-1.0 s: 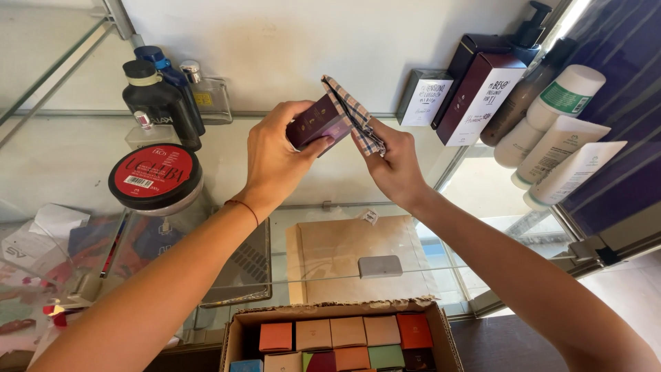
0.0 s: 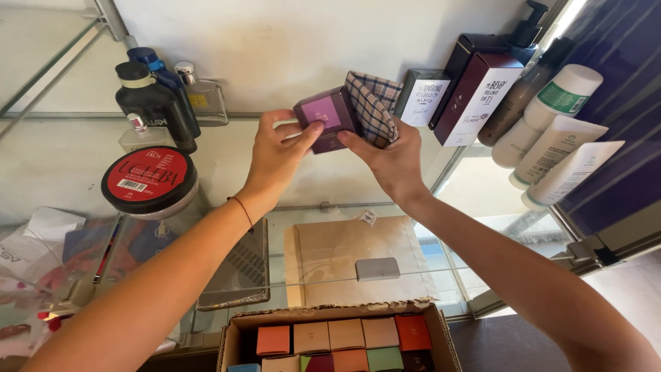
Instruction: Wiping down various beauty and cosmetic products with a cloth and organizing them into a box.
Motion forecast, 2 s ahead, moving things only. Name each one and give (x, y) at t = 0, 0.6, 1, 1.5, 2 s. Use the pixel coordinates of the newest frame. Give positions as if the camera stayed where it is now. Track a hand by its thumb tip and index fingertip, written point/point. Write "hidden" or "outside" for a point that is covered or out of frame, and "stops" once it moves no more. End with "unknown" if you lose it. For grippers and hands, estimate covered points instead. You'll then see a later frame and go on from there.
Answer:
small purple cosmetic box: (326, 120) (334, 136) (315, 116) (167, 148) (161, 170)
plaid cloth: (373, 105) (349, 103) (350, 128) (333, 144) (340, 160)
left hand: (323, 125)/(293, 114) (325, 117)/(341, 117) (334, 128)/(300, 85) (193, 188)/(172, 104) (155, 190)/(172, 149)
right hand: (333, 134)/(353, 128) (335, 167)/(345, 104) (337, 153)/(356, 174) (359, 151)/(340, 139) (369, 172)/(339, 156)

